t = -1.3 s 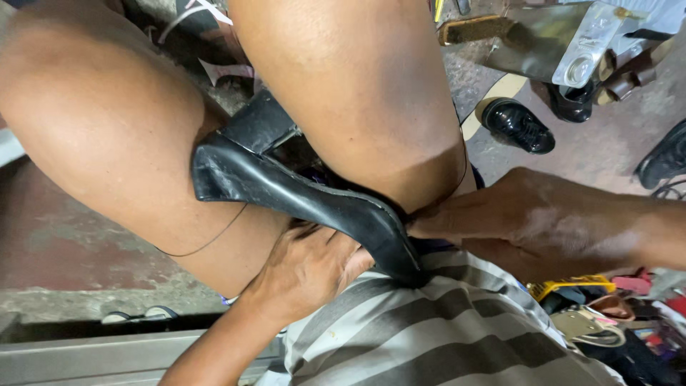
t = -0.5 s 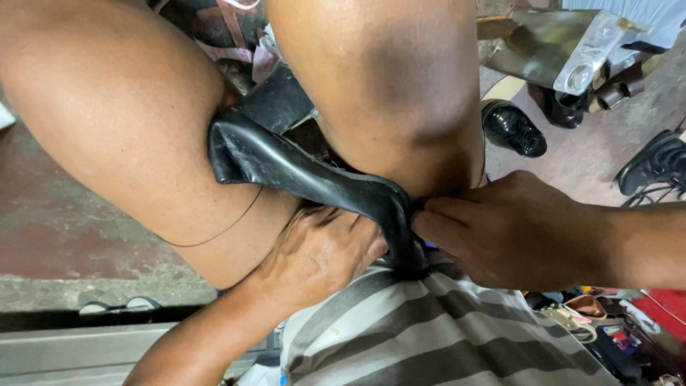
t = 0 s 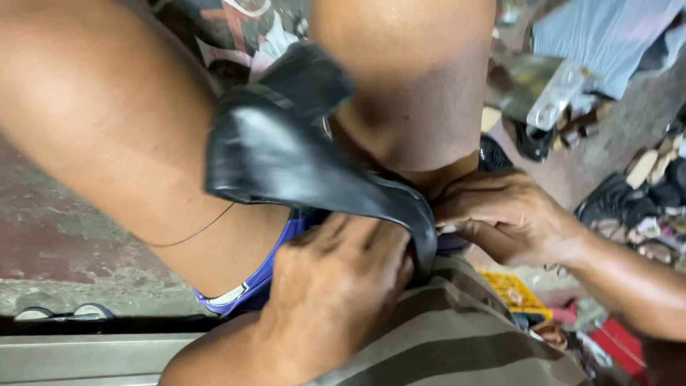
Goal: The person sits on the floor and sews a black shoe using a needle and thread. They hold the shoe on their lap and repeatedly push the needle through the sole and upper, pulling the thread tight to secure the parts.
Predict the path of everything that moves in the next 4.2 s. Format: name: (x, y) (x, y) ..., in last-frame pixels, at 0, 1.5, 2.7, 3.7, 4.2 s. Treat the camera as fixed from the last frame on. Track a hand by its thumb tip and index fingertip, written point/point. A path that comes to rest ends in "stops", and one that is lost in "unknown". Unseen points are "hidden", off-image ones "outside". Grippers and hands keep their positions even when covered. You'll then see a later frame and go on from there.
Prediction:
black block-heel shoe: (311, 172) (505, 147) (453, 155) (333, 197) (290, 175)
black sewing thread: (204, 229) (366, 205) (341, 193) (228, 224) (219, 224)
left hand: (402, 256)/(401, 234) (373, 301)/(370, 261) (214, 293)/(200, 285) (342, 288)/(350, 280) (362, 255)/(369, 239)
right hand: (463, 224)/(438, 222) (542, 215)/(473, 170) (508, 232)/(454, 194) (411, 255)/(423, 247) (407, 257)/(410, 239)

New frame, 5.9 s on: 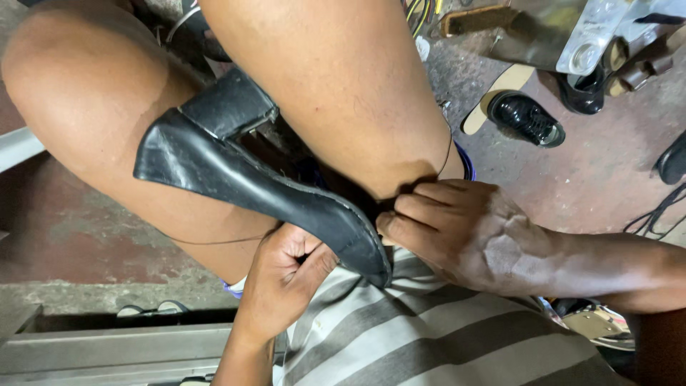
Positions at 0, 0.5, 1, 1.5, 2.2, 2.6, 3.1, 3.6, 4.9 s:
black block-heel shoe: (257, 184) (254, 190) (259, 193) (264, 182) (258, 188) (265, 183) (265, 184) (271, 187) (270, 198)
sewing awl needle: hidden (393, 223) (388, 234) (383, 248) (447, 271) (376, 265) (458, 154) (416, 244) (408, 239)
black sewing thread: (236, 241) (392, 202) (404, 198) (407, 262) (404, 283) (453, 181) (406, 193) (420, 192) (414, 184)
left hand: (339, 247)/(344, 233) (348, 261)/(322, 268) (344, 276)/(295, 256) (376, 248)/(373, 243) (351, 292)/(352, 260) (392, 291)/(379, 209) (397, 287)/(362, 193) (340, 280)/(316, 268) (335, 256)/(319, 253)
right hand: (416, 242)/(390, 220) (408, 245)/(439, 225) (432, 241)/(467, 214) (408, 283)/(395, 242) (442, 298)/(440, 292) (396, 253)/(382, 239) (520, 174)/(502, 149) (435, 241)/(402, 216) (404, 295)/(396, 178)

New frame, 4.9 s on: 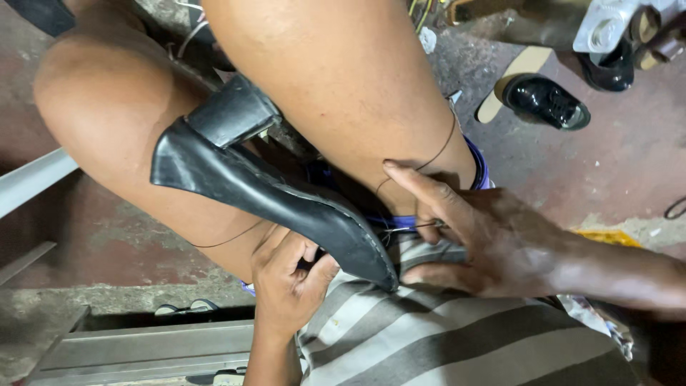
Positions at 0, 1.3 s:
black sewing thread: (413, 172) (428, 158)
left hand: (340, 250)/(324, 248) (361, 250)/(353, 240)
right hand: (412, 283)/(396, 167) (385, 220)/(397, 232)

